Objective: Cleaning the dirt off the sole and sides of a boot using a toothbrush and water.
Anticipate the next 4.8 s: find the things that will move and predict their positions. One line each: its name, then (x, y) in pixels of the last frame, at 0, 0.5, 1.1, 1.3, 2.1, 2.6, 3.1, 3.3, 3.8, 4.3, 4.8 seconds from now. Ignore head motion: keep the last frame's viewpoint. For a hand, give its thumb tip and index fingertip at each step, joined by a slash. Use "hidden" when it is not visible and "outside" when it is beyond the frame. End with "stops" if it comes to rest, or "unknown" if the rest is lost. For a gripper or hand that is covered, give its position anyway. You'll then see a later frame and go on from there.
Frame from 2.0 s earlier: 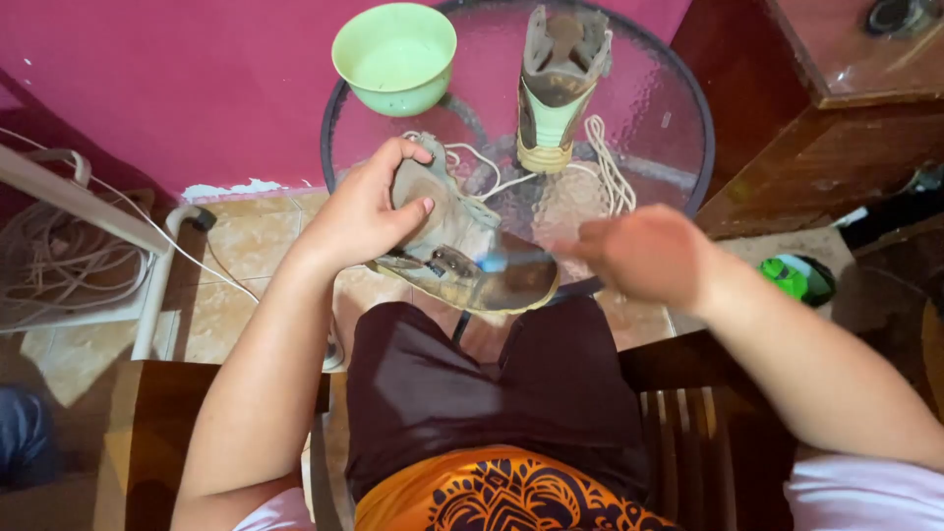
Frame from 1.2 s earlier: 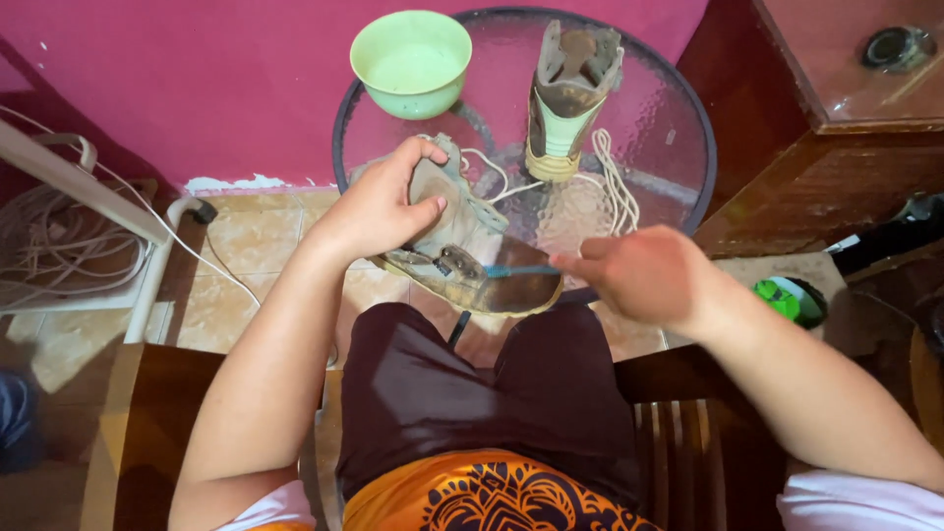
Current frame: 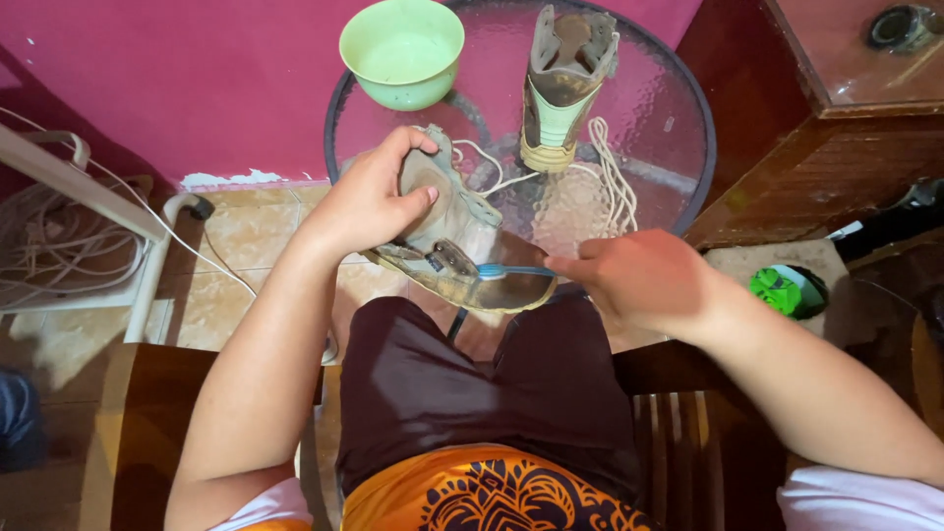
brown hiking boot with tan sole: (457, 243) (459, 242) (459, 238) (461, 235) (454, 234) (451, 238) (437, 240) (441, 231) (436, 223) (420, 210) (401, 218)
blue toothbrush: (528, 270) (542, 242) (542, 235) (550, 212) (538, 192) (531, 218) (541, 204) (538, 202) (570, 183) (488, 59) (453, 49)
left hand: (426, 200)/(431, 153) (426, 203)/(430, 154) (431, 200)/(434, 152) (428, 197)/(430, 150) (412, 165)/(422, 130) (406, 179)/(418, 124) (395, 250)/(362, 132) (406, 249)/(332, 113) (398, 210)/(378, 164) (388, 224)/(351, 132) (362, 250)/(344, 154)
right hand: (588, 277)/(559, 268) (597, 241)/(581, 241) (601, 247)/(581, 237) (606, 223)/(590, 217) (593, 217)/(569, 198) (591, 227)/(562, 219) (598, 221)/(577, 206) (596, 219)/(570, 205) (601, 202)/(580, 183) (535, 82)/(518, 64) (471, 21)/(478, 38)

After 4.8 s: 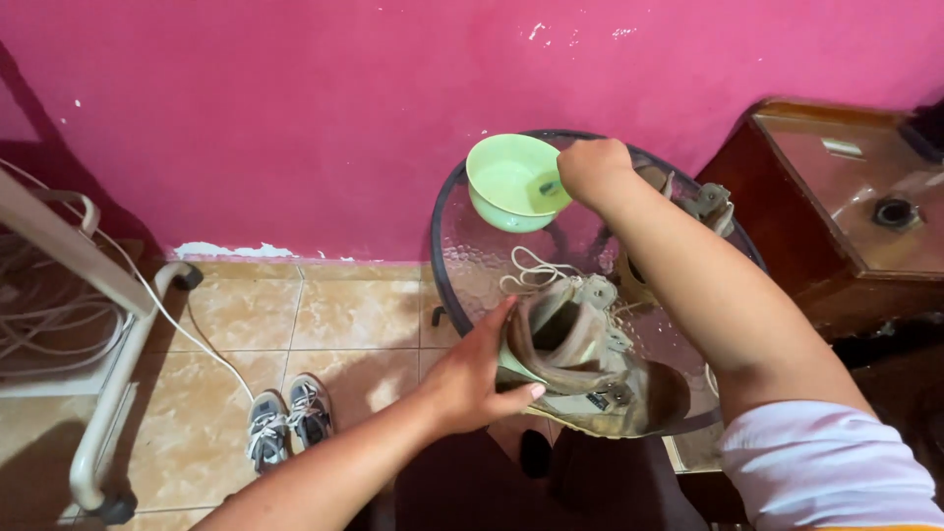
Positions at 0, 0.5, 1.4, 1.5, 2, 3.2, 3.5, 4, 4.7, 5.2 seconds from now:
brown hiking boot with tan sole: (584, 363) (573, 361) (546, 341) (547, 340) (564, 346) (563, 347) (568, 341) (571, 343) (577, 323) (575, 318)
blue toothbrush: (555, 184) (570, 170) (595, 346) (592, 382) (625, 358) (660, 346) (676, 351) (680, 368) (653, 337) (672, 305)
left hand: (540, 392)/(513, 290) (529, 370)/(515, 282) (519, 345)/(501, 281) (519, 343)/(500, 280) (550, 421)/(524, 298) (557, 404)/(529, 317) (549, 396)/(540, 333) (529, 378)/(531, 325) (504, 329)/(498, 304) (499, 325)/(498, 310)
right hand: (578, 165)/(579, 178) (600, 174)/(595, 174) (617, 396)/(602, 374) (614, 428)/(606, 387) (658, 421)/(640, 387) (679, 407)/(671, 374) (686, 404)/(685, 369) (684, 418)/(680, 382) (648, 393)/(653, 358) (669, 371)/(670, 334)

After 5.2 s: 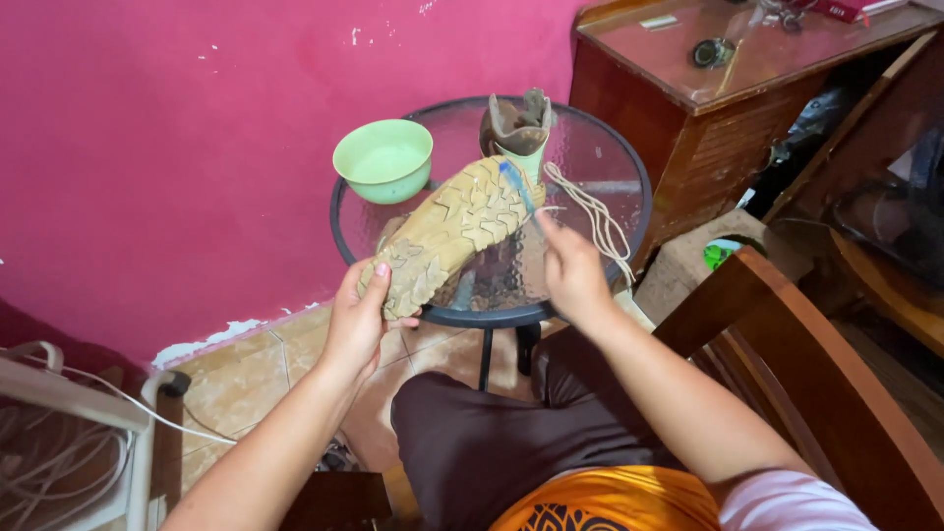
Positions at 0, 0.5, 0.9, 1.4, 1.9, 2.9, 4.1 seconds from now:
blue toothbrush: (524, 193) (512, 193) (472, 227) (508, 213) (510, 198) (517, 226) (513, 217)
left hand: (381, 265)/(386, 258) (381, 266)/(388, 259) (383, 266)/(389, 260) (383, 269)/(390, 262) (374, 267)/(386, 265) (375, 266)/(387, 266) (361, 260)/(376, 262)
right hand: (549, 248)/(533, 217) (544, 244)/(526, 218) (515, 270)/(492, 245) (538, 262)/(520, 235) (549, 244)/(532, 221) (546, 275)/(530, 248) (535, 270)/(523, 241)

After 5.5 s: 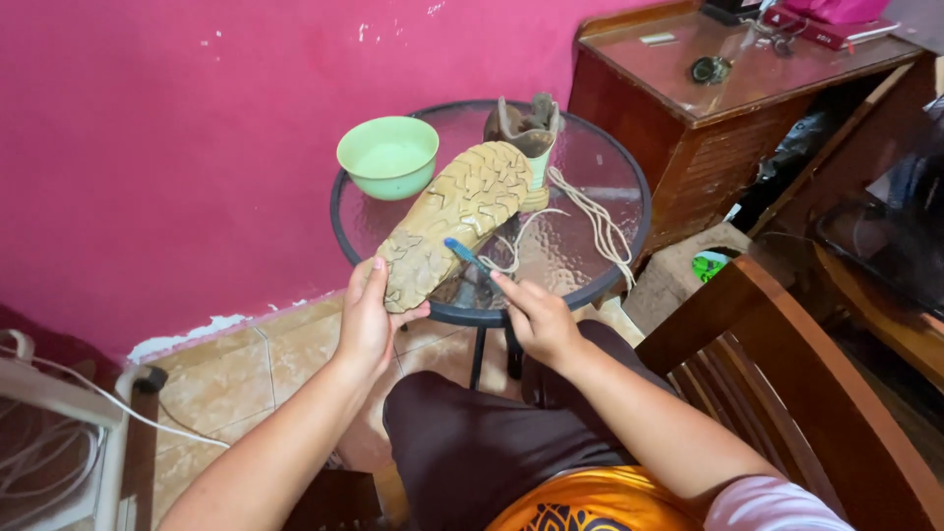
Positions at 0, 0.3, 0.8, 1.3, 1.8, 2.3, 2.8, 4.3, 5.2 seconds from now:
brown hiking boot with tan sole: (451, 224) (455, 230) (463, 238) (461, 242) (464, 255) stops
blue toothbrush: (476, 261) (467, 266) (485, 246) (486, 234) (470, 265) (487, 278) (471, 292) (467, 325) (480, 314)
left hand: (375, 258)/(387, 257) (386, 267)/(392, 262) (401, 275)/(400, 265) (408, 273)/(402, 260) (433, 293)/(422, 272) (451, 307)/(438, 274) (434, 289)/(431, 266) (403, 272)/(412, 263) (436, 283)/(425, 264)
right hand: (509, 303)/(496, 281) (508, 309)/(486, 285) (512, 291)/(496, 272) (526, 278)/(505, 254) (508, 300)/(482, 280) (539, 321)/(510, 295) (502, 333)/(487, 309) (500, 347)/(489, 327) (505, 341)/(495, 320)

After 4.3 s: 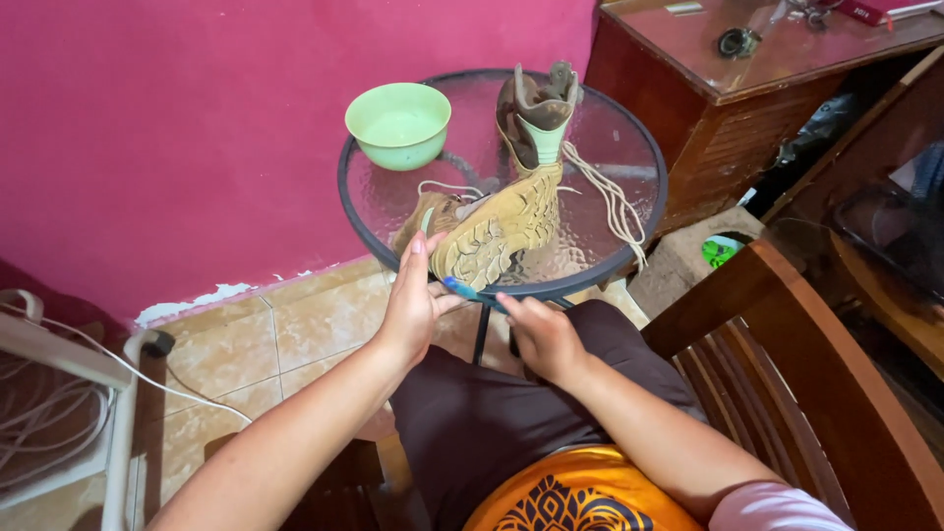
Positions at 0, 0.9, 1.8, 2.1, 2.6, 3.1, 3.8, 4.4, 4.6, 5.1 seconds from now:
brown hiking boot with tan sole: (482, 230) (480, 226) (485, 229) (486, 225) (488, 227) (484, 222) (472, 203) (470, 201) (469, 198) (463, 196)
blue toothbrush: (478, 296) (492, 286) (495, 302) (484, 306) (525, 268) (497, 254) (478, 260) (448, 275) (479, 240) (503, 219)
left hand: (416, 240)/(423, 232) (449, 252)/(437, 233) (446, 263)/(432, 238) (447, 264)/(436, 238) (447, 264)/(435, 237) (420, 250)/(416, 228) (397, 237)/(402, 223) (391, 238)/(400, 225) (388, 239)/(399, 226) (381, 237)/(395, 228)
right hand: (511, 320)/(500, 299) (516, 314)/(506, 292) (511, 331)/(504, 318) (498, 334)/(490, 316) (537, 302)/(527, 278) (521, 297)/(506, 261) (506, 302)/(487, 271) (487, 312)/(466, 286) (506, 286)/(492, 255) (529, 273)/(514, 232)

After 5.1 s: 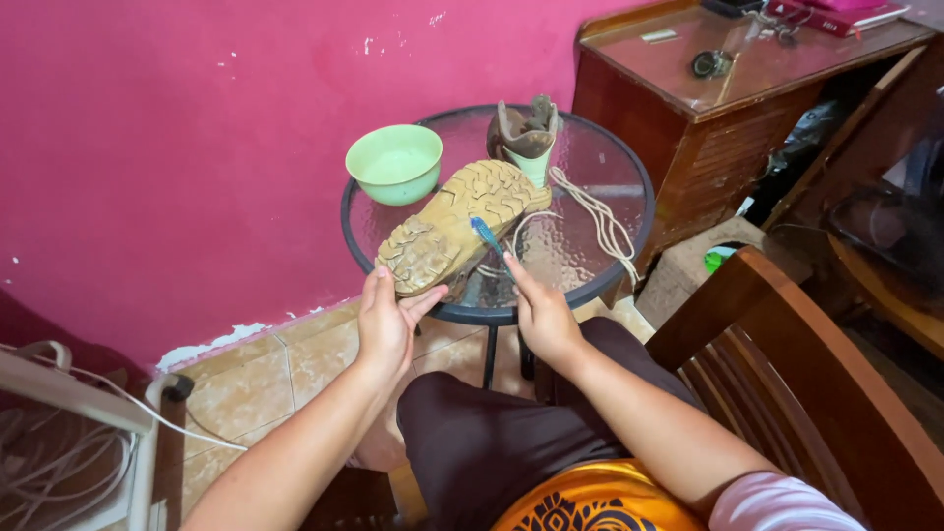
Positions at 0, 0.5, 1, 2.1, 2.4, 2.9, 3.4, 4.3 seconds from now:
brown hiking boot with tan sole: (454, 226) (455, 226) (466, 238) (458, 238) (462, 238) (450, 220) (450, 227) (431, 248)
blue toothbrush: (494, 245) (474, 261) (503, 226) (520, 185) (534, 209) (493, 241) (471, 243) (450, 241)
left hand: (379, 268)/(393, 259) (370, 267)/(384, 258) (397, 271)/(401, 257) (383, 271)/(395, 256) (386, 270)/(394, 256) (369, 266)/(385, 257) (377, 242)/(381, 220) (413, 259)/(386, 217)
right hand: (523, 294)/(505, 257) (516, 306)/(490, 275) (531, 281)/(505, 238) (554, 236)/(529, 207) (561, 259)/(541, 226) (514, 285)/(499, 247) (485, 283)/(475, 253) (493, 278)/(471, 253)

